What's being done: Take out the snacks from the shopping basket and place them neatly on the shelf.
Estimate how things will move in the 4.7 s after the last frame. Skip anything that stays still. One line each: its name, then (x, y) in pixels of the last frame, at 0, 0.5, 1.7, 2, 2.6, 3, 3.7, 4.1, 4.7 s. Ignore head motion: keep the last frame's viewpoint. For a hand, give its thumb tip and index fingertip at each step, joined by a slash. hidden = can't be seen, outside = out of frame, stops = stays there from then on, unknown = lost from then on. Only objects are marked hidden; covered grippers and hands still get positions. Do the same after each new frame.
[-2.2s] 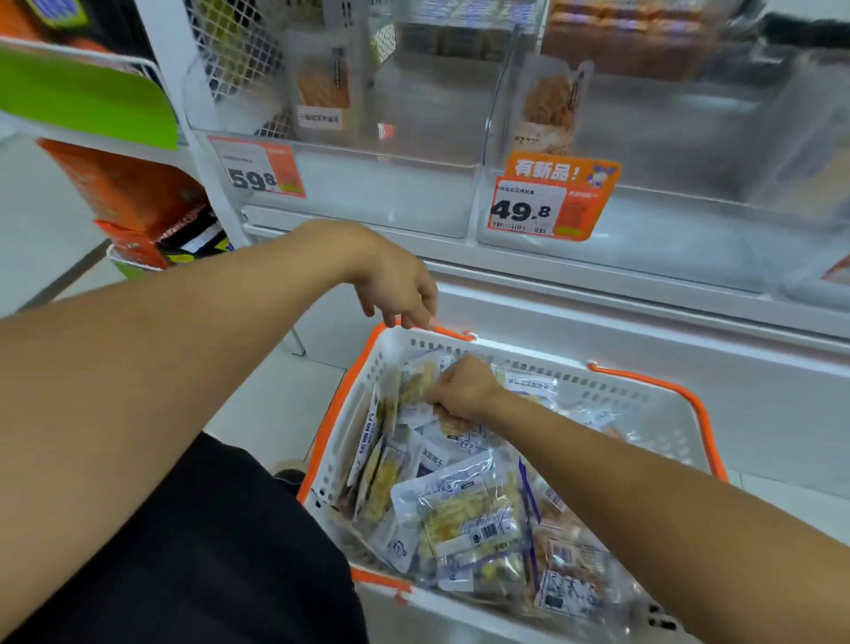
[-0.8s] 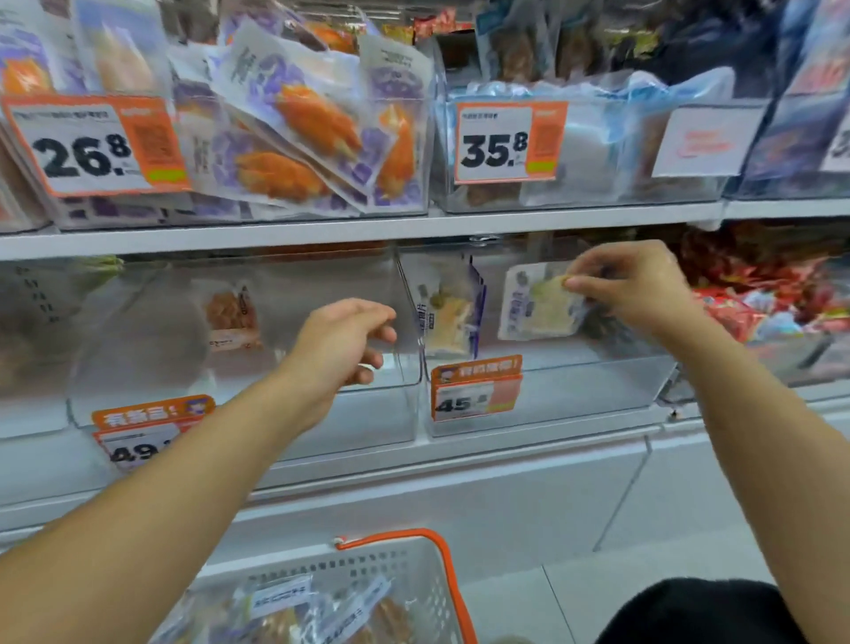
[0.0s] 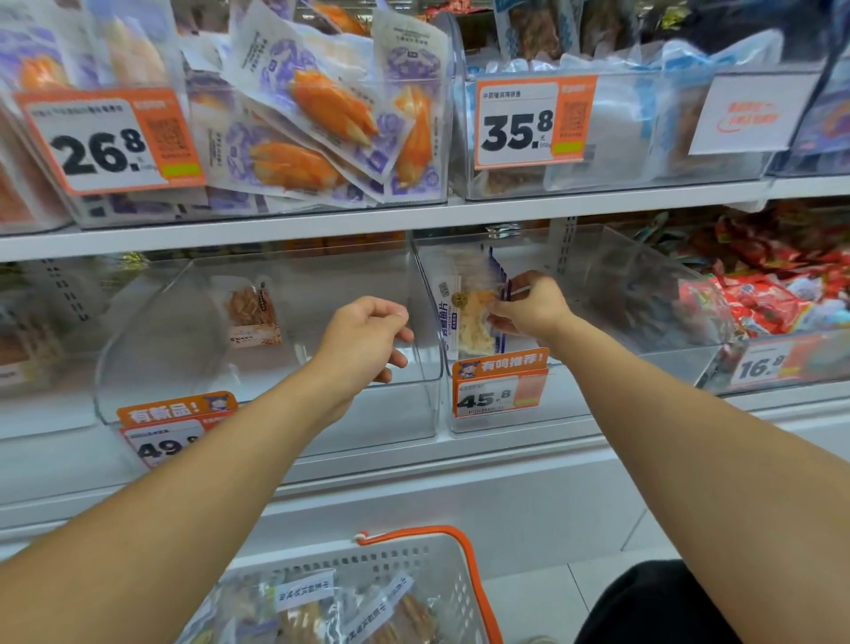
clear packet of brown snack strips: hidden hidden (314, 603) (108, 413) outside (8, 352) outside stops
clear packet of brown snack strips: hidden hidden outside outside outside outside outside outside (310, 638)
left hand: (399, 309)/(408, 313) (393, 313)/(403, 313) outside/(203, 563) (18, 428)/(51, 408) outside outside outside outside outside/(272, 546)
right hand: (487, 304)/(505, 291) (499, 301)/(516, 291) (303, 585)/(302, 587) (49, 405)/(112, 408) outside outside outside outside (331, 593)/(312, 520)

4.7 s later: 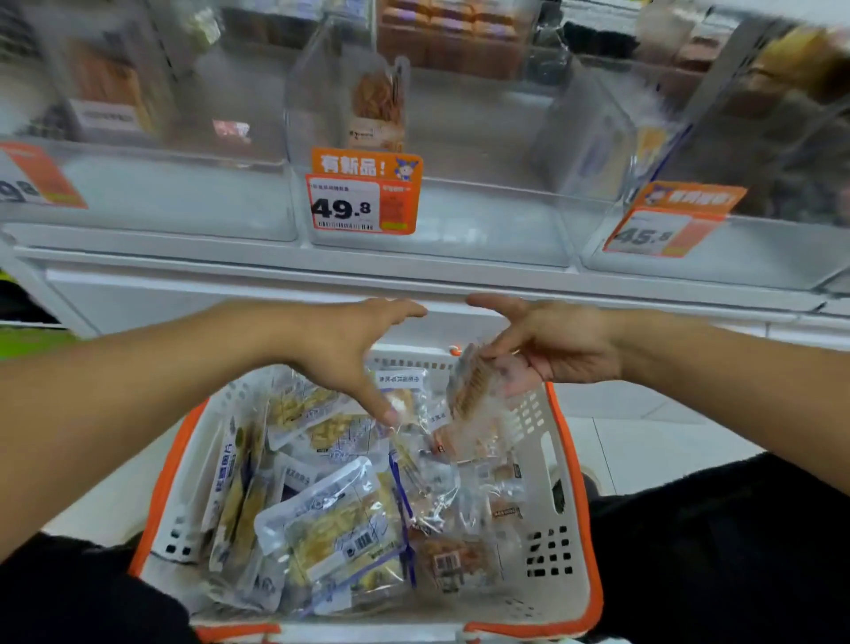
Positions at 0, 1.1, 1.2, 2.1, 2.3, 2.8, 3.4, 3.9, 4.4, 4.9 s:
clear packet of brown snack strips: (475, 382) (804, 112) (743, 145) (140, 28) (117, 81) (99, 84) (97, 73) (98, 75) (94, 78) (94, 83)
left hand: (397, 418)/(428, 316) (626, 116)/(625, 106) (602, 118)/(609, 116) (32, 86)/outside outside (2, 127)/(7, 120) (28, 129)/(26, 123) outside (1, 129)/(2, 123) (89, 174)/(65, 184)
right hand: (489, 358)/(460, 306) (794, 129)/(820, 105) (743, 163)/(753, 149) (146, 28)/(210, 43) (106, 82)/(144, 85) (91, 90)/(123, 78) (109, 144)/(137, 125) (98, 118)/(136, 103) (69, 128)/(136, 118) (78, 71)/(118, 69)

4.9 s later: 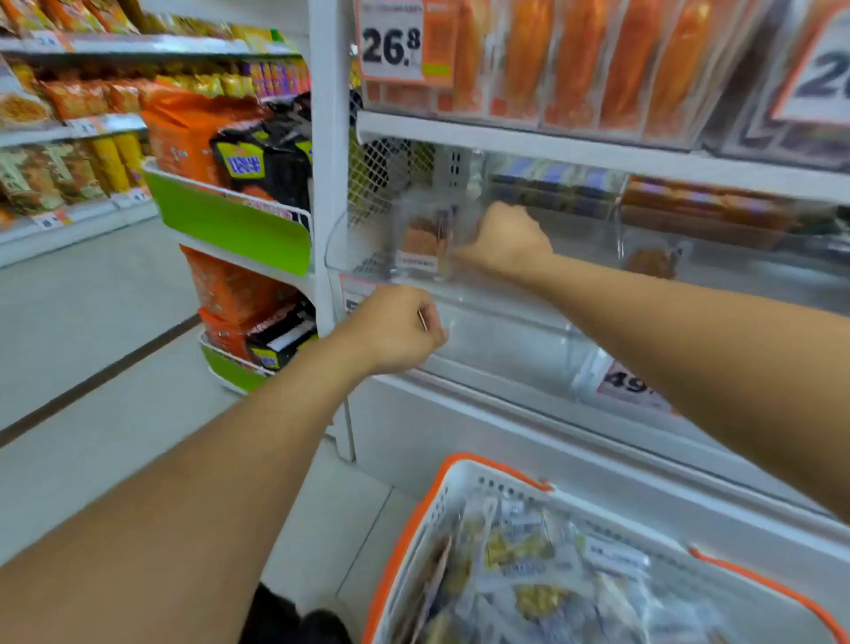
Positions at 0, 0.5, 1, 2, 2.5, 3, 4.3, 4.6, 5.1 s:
white and blue fish fillet pouch: (538, 598) (538, 598) (661, 495) outside outside outside stops
clear packet of brown snack strips: hidden hidden outside outside outside outside (705, 531) (569, 270) (447, 250)
left hand: (448, 332)/(434, 339) (568, 560)/(546, 539) (651, 618)/(657, 492) outside outside outside (685, 549)/(662, 456) (550, 295)/(542, 295) (351, 256)/(366, 246)
right hand: (454, 255)/(485, 258) (576, 632)/(602, 589) (742, 513)/(738, 517) outside outside outside (728, 503)/(751, 520) (718, 280)/(676, 280) (461, 263)/(473, 261)

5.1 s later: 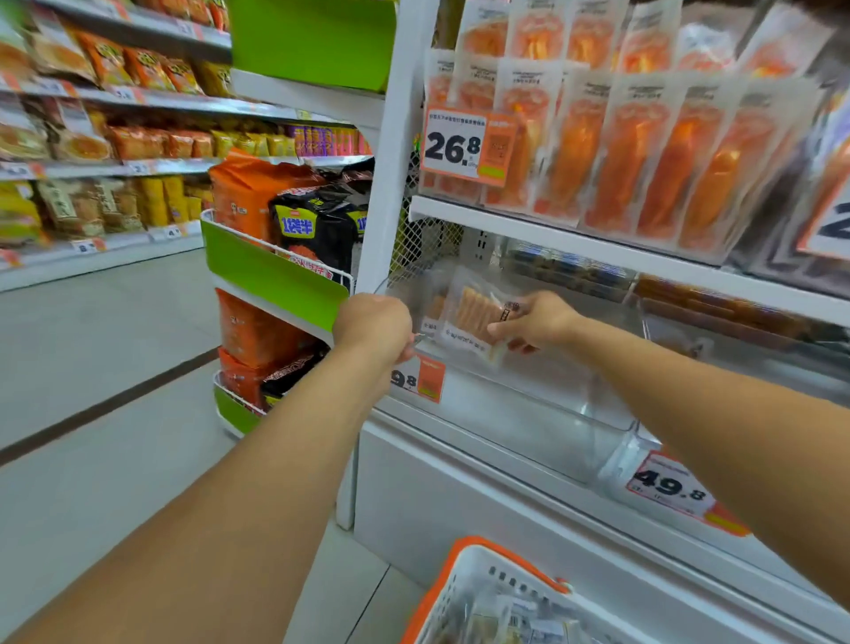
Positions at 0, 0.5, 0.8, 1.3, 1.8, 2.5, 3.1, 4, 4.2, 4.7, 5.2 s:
clear packet of brown snack strips: (475, 319) (446, 311) stops
left hand: (391, 319)/(406, 311) (388, 324)/(403, 319) (410, 336)/(422, 336) (528, 505)/(508, 509) (551, 537)/(539, 524) outside outside outside outside outside outside
right hand: (489, 333)/(499, 332) (453, 319)/(469, 310) (452, 329)/(473, 316) (530, 454)/(556, 475) (521, 603)/(521, 608) outside outside outside outside outside outside

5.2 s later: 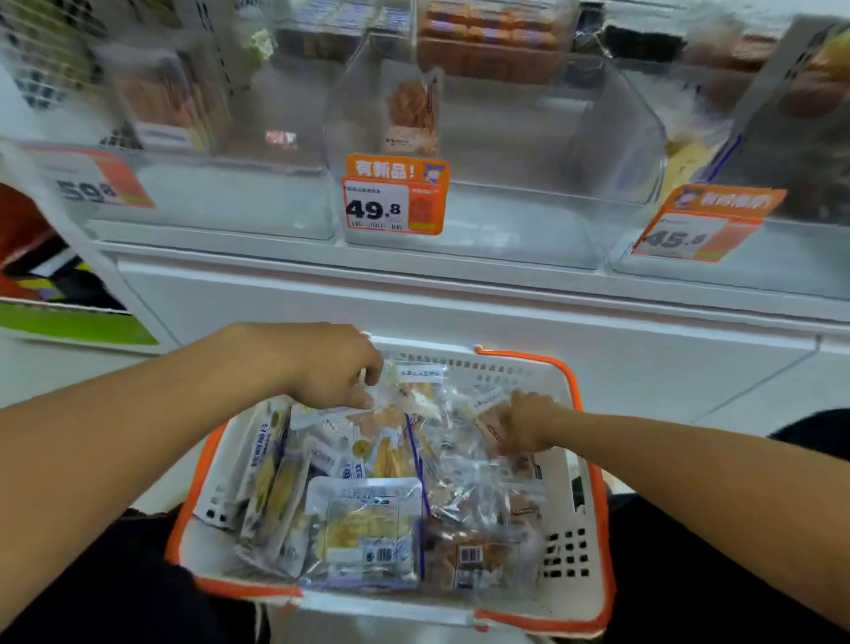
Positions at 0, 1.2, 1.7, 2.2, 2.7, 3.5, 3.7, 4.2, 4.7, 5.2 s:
clear packet of brown snack strips: (494, 417) (190, 101) (156, 114) (161, 114) (146, 101) (152, 112) stops
white and blue fish fillet pouch: (263, 445) hidden hidden hidden hidden (241, 434) (238, 297) (509, 45) (704, 171) (685, 166)
left hand: (375, 405)/(371, 386) outside outside (28, 144)/(30, 133) (98, 160)/(94, 164) (275, 312)/(274, 304) (268, 279)/(255, 274) (444, 177)/(445, 135) (629, 159)/(630, 147) (626, 166)/(624, 156)
right hand: (487, 442)/(509, 420) (175, 89)/(185, 99) (144, 89)/(148, 99) (131, 70)/(159, 69) (126, 50)/(163, 55) (265, 391)/(264, 393) (279, 250)/(292, 254) (562, 39)/(558, 56) (715, 164)/(721, 159) (692, 154)/(705, 138)

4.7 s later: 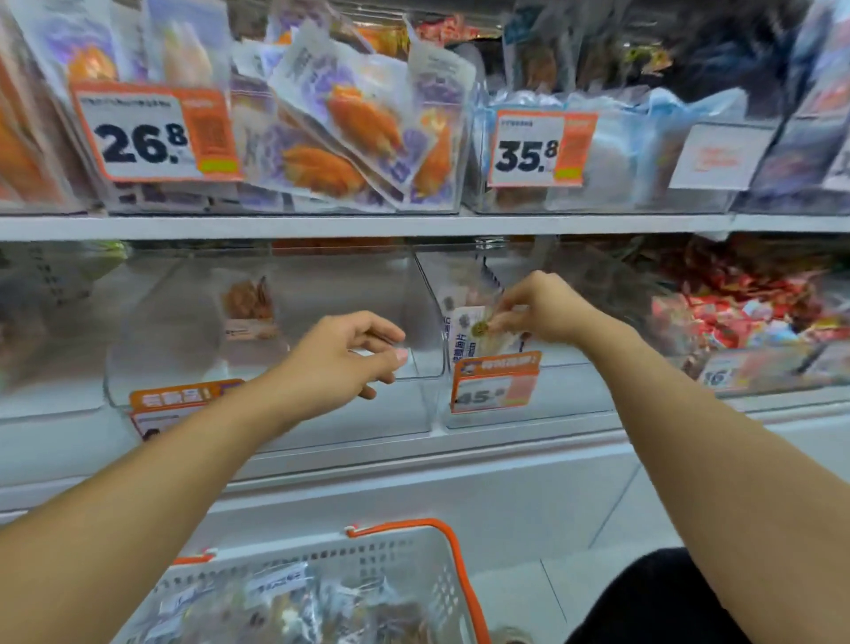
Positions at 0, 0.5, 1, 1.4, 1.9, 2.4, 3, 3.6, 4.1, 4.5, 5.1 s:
white and blue fish fillet pouch: (483, 337) (476, 329) (474, 326) (476, 327) (473, 324) (473, 324) (473, 324) (473, 324) hidden hidden hidden
white and blue fish fillet pouch: outside outside outside outside outside outside (393, 343) (484, 334) stops
left hand: (403, 353)/(404, 341) (406, 356)/(406, 345) (393, 359)/(393, 347) (401, 358)/(400, 347) (155, 630)/(160, 598) outside/(90, 598) (366, 367)/(367, 360) (408, 315)/(416, 312) (418, 319)/(420, 314) (406, 324)/(405, 316) outside/(135, 602)
right hand: (495, 326)/(500, 321) (481, 317)/(489, 302) (489, 310)/(502, 300) (487, 308)/(506, 293) (240, 636)/(247, 587) (274, 612)/(257, 577) (425, 326)/(419, 313) (495, 336)/(494, 325) (483, 321)/(505, 300) (481, 297)/(509, 277) outside/(288, 578)

